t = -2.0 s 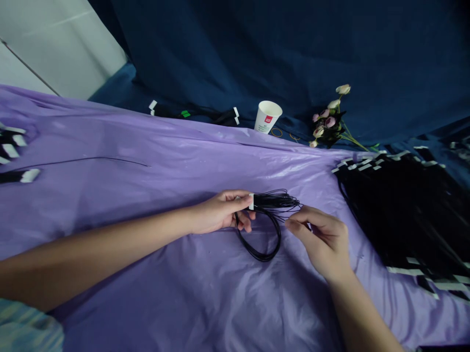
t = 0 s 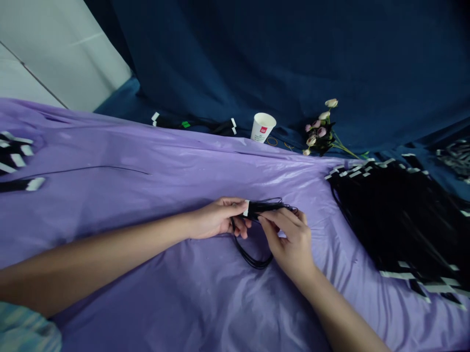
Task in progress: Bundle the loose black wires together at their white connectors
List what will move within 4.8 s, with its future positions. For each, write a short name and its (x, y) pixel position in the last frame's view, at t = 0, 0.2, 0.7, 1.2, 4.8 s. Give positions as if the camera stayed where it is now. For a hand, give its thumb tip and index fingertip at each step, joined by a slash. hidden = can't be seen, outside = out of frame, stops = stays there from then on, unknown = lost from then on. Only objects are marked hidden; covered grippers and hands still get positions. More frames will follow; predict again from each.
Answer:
black wire bundle with white connectors: (258, 215) (258, 214) (275, 228) (340, 224) hidden
left hand: (253, 206)/(251, 216) (250, 204)/(253, 214) (257, 225)/(267, 235) (286, 225)/(280, 202) unknown
right hand: (264, 218)/(259, 219) (262, 219)/(259, 218) (281, 207)/(306, 187) (440, 192)/(407, 196) unknown

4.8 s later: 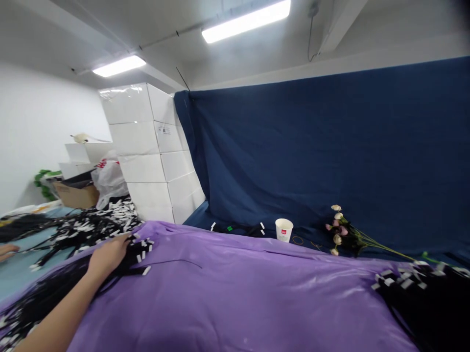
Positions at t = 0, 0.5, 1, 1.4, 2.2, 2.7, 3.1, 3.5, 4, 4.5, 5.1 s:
black wire bundle with white connectors: (99, 274) (86, 269) (197, 207) (249, 205) (238, 204) (243, 206) (263, 211) (283, 214) (274, 222) (266, 223) (264, 220)
left hand: (128, 228)/(130, 238) (104, 215)/(112, 218) (194, 160)/(196, 156) (226, 178)/(224, 174) (212, 187)/(209, 190) (215, 182)/(212, 182) (244, 178)/(243, 176) (289, 194)/(280, 199) (278, 189)/(286, 186) (261, 187)/(268, 182) (262, 188)/(265, 183)

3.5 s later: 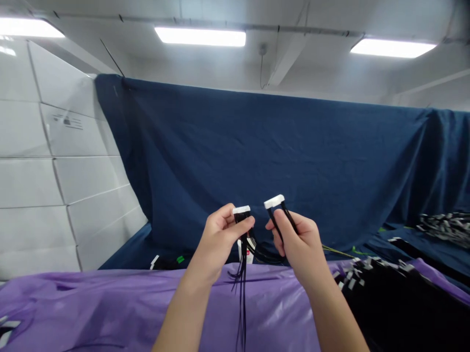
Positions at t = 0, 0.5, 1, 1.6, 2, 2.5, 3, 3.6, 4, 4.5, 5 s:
black wire bundle with white connectors: (250, 246) (237, 263) (226, 264) (224, 260) (219, 253) (228, 263) (236, 272) (241, 274) (244, 274) (243, 277) (246, 273)
left hand: (256, 217)/(244, 225) (242, 213)/(252, 207) (219, 210)/(229, 202) (221, 210)/(225, 203) (218, 208)/(223, 201) (237, 208)/(240, 210) (253, 218)/(251, 216) (258, 220)/(260, 222) (252, 213)/(260, 220) (251, 212)/(260, 216) (244, 208)/(254, 214)
right hand: (276, 209)/(270, 229) (254, 219)/(257, 245) (247, 227)/(250, 237) (230, 245)/(232, 251) (225, 248)/(229, 268) (210, 280)/(232, 271) (222, 274)/(243, 284) (238, 279)/(254, 292) (239, 274)/(253, 278) (232, 271)/(254, 283) (238, 257)/(256, 264)

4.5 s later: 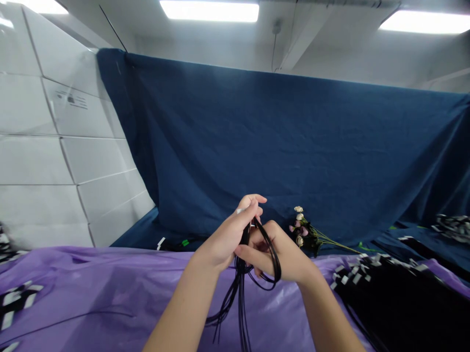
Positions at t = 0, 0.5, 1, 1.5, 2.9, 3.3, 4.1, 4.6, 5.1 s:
black wire bundle with white connectors: (246, 264) (249, 260) (250, 257) (247, 248) (249, 237) (245, 236) (240, 240) (245, 235) (247, 228)
left hand: (257, 199)/(266, 204) (250, 194)/(260, 201) (249, 195)/(255, 199) (249, 201)/(253, 196) (243, 189)/(257, 183) (234, 186)/(246, 182) (222, 187)/(238, 180) (244, 190)/(245, 187) (249, 186)/(245, 187)
right hand: (234, 258)/(256, 270) (241, 244)/(259, 252) (243, 234)/(256, 244) (252, 226)/(246, 219) (291, 198)/(290, 200) (286, 202)/(285, 213) (246, 218)/(243, 232) (262, 202)/(263, 223) (262, 193)/(271, 212)

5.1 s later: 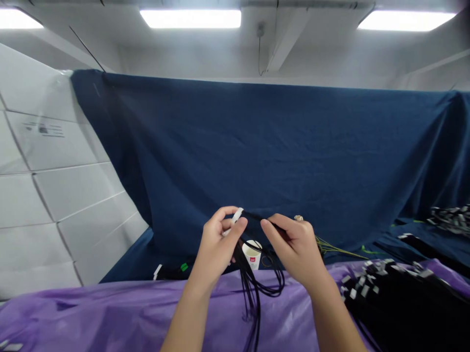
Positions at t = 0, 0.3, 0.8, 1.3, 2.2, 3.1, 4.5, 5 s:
black wire bundle with white connectors: (251, 269) (250, 267) (260, 281) (259, 233) (256, 249) (257, 244) (248, 242) (248, 243)
left hand: (250, 217)/(244, 214) (244, 216)/(243, 229) (256, 225)/(264, 241) (233, 207)/(240, 221) (229, 212)/(238, 227) (233, 212)/(241, 221) stops
right hand: (264, 225)/(276, 246) (260, 225)/(261, 235) (266, 220)/(269, 215) (261, 218)/(264, 220) (247, 241)/(249, 251) unknown

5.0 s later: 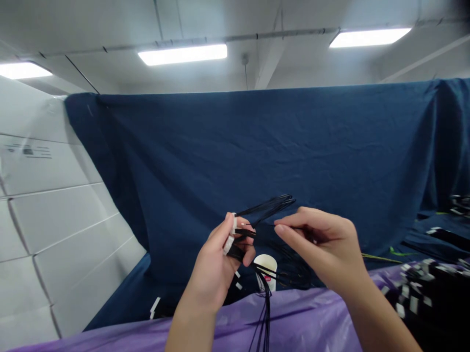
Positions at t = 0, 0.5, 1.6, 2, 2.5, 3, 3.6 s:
black wire bundle with white connectors: (261, 249) (264, 254) (273, 266) (268, 252) stops
left hand: (236, 212)/(251, 227) (240, 214)/(257, 231) (255, 221)/(267, 236) (243, 216)/(258, 228) (244, 216)/(261, 225) (245, 215)/(257, 224) (245, 213)/(255, 222)
right hand: (278, 227)/(275, 232) (276, 228)/(272, 234) (267, 236)/(261, 235) (273, 232)/(272, 223) (282, 218)/(285, 226) (274, 220)/(288, 224) (258, 245)/(265, 258)

